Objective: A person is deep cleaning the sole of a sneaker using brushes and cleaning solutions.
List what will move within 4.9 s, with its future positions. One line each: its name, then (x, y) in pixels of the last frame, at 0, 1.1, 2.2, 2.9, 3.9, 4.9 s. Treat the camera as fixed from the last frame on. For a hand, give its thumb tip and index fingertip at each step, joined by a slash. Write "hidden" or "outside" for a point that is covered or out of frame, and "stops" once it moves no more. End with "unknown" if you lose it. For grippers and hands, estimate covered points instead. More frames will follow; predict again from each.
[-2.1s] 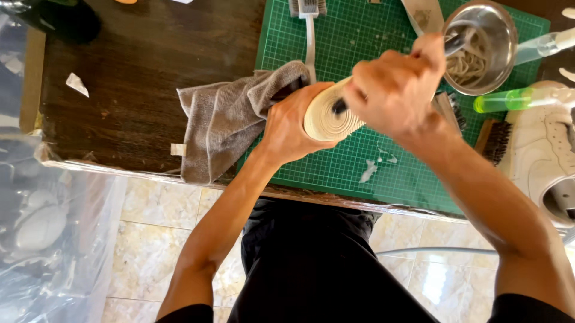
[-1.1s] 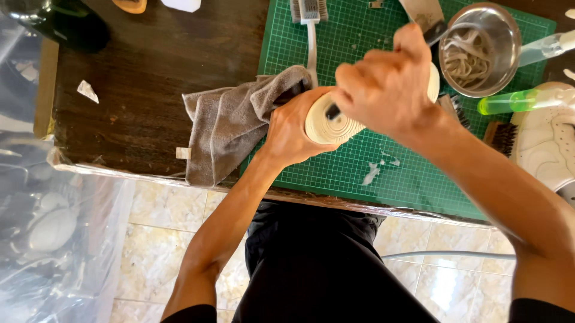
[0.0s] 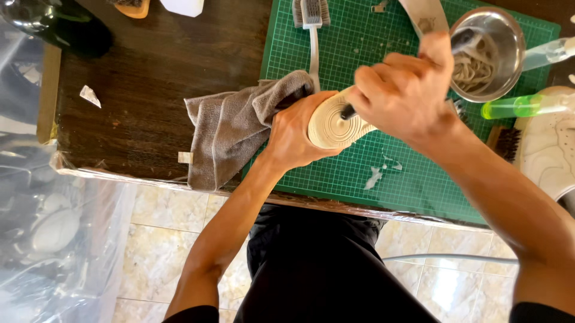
white sneaker with cream sole: (352, 109) (356, 109) (370, 93) (361, 109) (366, 113) (368, 110)
slim black detail brush: (406, 75) (413, 80) (385, 104) (410, 74) (399, 72) (392, 86)
right hand: (382, 77)/(381, 99) (381, 86)/(388, 111) (364, 97)/(367, 124) (388, 77)/(389, 101) (378, 73)/(375, 99) (368, 84)/(369, 110)

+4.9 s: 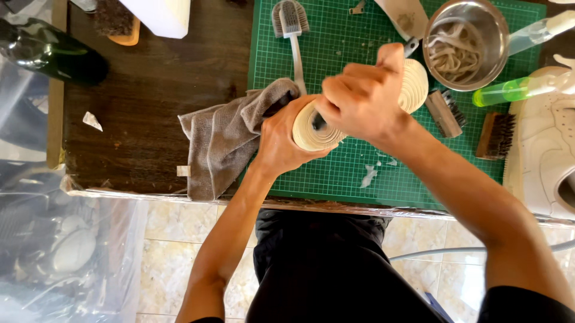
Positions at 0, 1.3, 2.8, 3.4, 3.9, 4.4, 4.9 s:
white sneaker with cream sole: (350, 109) (364, 108) (358, 113) (358, 112) stops
slim black detail brush: (367, 84) (436, 138) (415, 101) (416, 105) (446, 84) (422, 102) (421, 102)
left hand: (334, 143)/(315, 96) (336, 151)/(320, 103) (335, 159)/(317, 111) (337, 156)/(323, 108) (333, 152)/(319, 105) stops
right hand: (345, 85)/(348, 110) (430, 114)/(432, 145) (392, 94)/(387, 119) (397, 90)/(395, 115) (428, 73)/(422, 98) (405, 91)/(404, 117) (408, 92)/(408, 116)

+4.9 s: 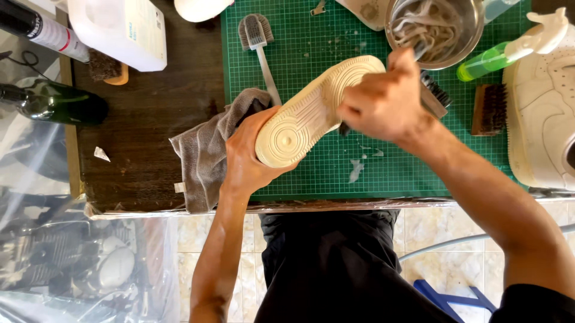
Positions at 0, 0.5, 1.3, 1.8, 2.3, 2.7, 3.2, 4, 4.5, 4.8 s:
white sneaker with cream sole: (318, 108) (316, 108) (319, 106) (318, 105) (318, 105) (319, 106) (319, 107) (313, 118) (319, 123) (318, 121)
slim black detail brush: (383, 90) (391, 61) (400, 71) (392, 74) (396, 81) (404, 90) (407, 79) (365, 80) (367, 75) (366, 72)
left hand: (301, 152)/(276, 108) (300, 152)/(276, 108) (301, 152)/(276, 108) (301, 151)/(275, 107) (299, 151)/(273, 107) (300, 150)/(274, 106) (301, 152)/(276, 108) (308, 156)/(283, 112) (310, 157)/(286, 114) (311, 154)/(287, 114)
right hand: (367, 82)/(373, 106) (373, 56)/(374, 83) (378, 79)/(383, 102) (377, 71)/(377, 96) (374, 78)/(380, 105) (378, 84)/(383, 109) (389, 72)/(390, 100) (348, 70)/(349, 97) (342, 70)/(345, 98) (344, 66)/(350, 95)

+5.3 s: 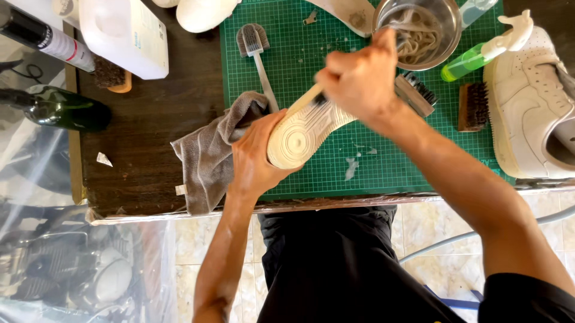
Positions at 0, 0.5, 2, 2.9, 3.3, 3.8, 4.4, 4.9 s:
white sneaker with cream sole: (314, 120) (311, 102) (319, 101) (308, 97) (306, 108) (308, 95) (305, 119) (309, 116)
slim black detail brush: (358, 70) (355, 100) (364, 115) (303, 127) (305, 96) (278, 116) (357, 65) (376, 60)
left hand: (305, 153)/(281, 112) (305, 150)/(279, 105) (306, 144)/(281, 101) (294, 141)/(279, 98) (308, 139)/(281, 98) (291, 136)/(277, 98) (290, 151)/(270, 122) (293, 154)/(271, 118)
right hand: (340, 64)/(344, 90) (340, 88)/(346, 107) (338, 109)/(344, 130) (298, 114)/(312, 137) (313, 85)/(321, 110) (297, 102)/(303, 124) (349, 59)/(350, 85) (359, 53)/(360, 78)

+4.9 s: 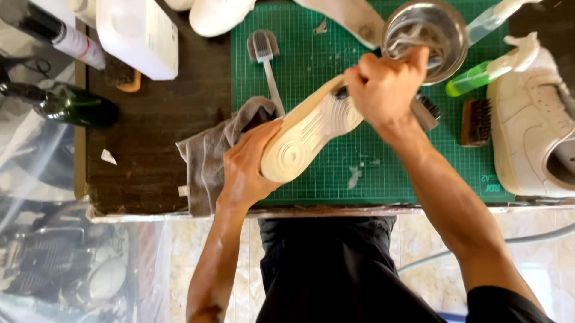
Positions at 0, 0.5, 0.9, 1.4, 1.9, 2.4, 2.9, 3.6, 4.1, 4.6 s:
white sneaker with cream sole: (316, 126) (310, 127) (300, 111) (316, 124) (310, 119) (314, 119) (301, 98) (304, 85) (306, 82) (310, 85)
slim black detail brush: (386, 77) (421, 59) (407, 129) (380, 97) (381, 85) (377, 82) (402, 114) (390, 130) stops
grey microfiber cloth: (210, 154) (210, 154) (210, 154) (210, 154) (210, 154) (210, 154) (210, 154) (186, 167) (340, 159) (325, 126)
left hand: (298, 162)/(279, 126) (290, 165)/(268, 127) (283, 158)/(244, 116) (304, 168)/(280, 124) (301, 164)/(275, 119) (304, 162)/(282, 117) (288, 138)/(254, 91) (286, 140)/(248, 85) (288, 131)/(253, 83) (295, 135)/(274, 90)
right hand: (367, 67)/(367, 91) (401, 40)/(394, 66) (393, 107)/(397, 139) (350, 92)/(354, 114) (347, 93)/(350, 111) (349, 86)/(347, 107) (373, 89)/(383, 114) (263, 146)/(265, 143) (371, 126)/(366, 123) (317, 116)/(314, 114)

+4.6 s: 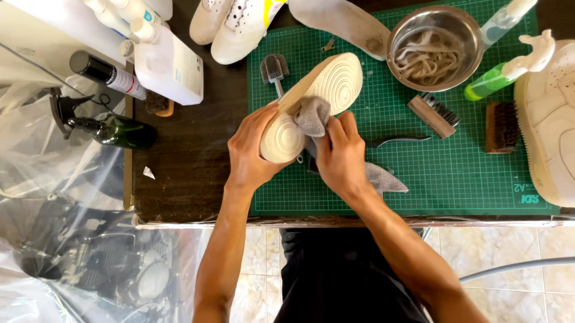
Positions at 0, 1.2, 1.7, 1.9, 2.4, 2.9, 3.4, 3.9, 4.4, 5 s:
grey microfiber cloth: (325, 139) (354, 136) (334, 161) (329, 145) (302, 183) (324, 187) (327, 160) (325, 155) (348, 161) (346, 138)
left hand: (301, 148)/(276, 109) (308, 144)/(291, 110) (303, 146)/(285, 110) (304, 141)/(293, 110) (290, 130)/(284, 105) (284, 135)/(262, 93) (289, 142)/(269, 97) (285, 137)/(273, 98) (279, 144)/(257, 102) (283, 145)/(261, 104)
right hand: (323, 130)/(321, 128) (321, 125)/(318, 105) (323, 111)/(320, 79) (320, 129)/(312, 100) (291, 172)/(279, 144) (295, 174)/(282, 151) (299, 150)/(286, 136) (286, 160)/(269, 152) (296, 142)/(287, 130) (338, 98)/(344, 74)

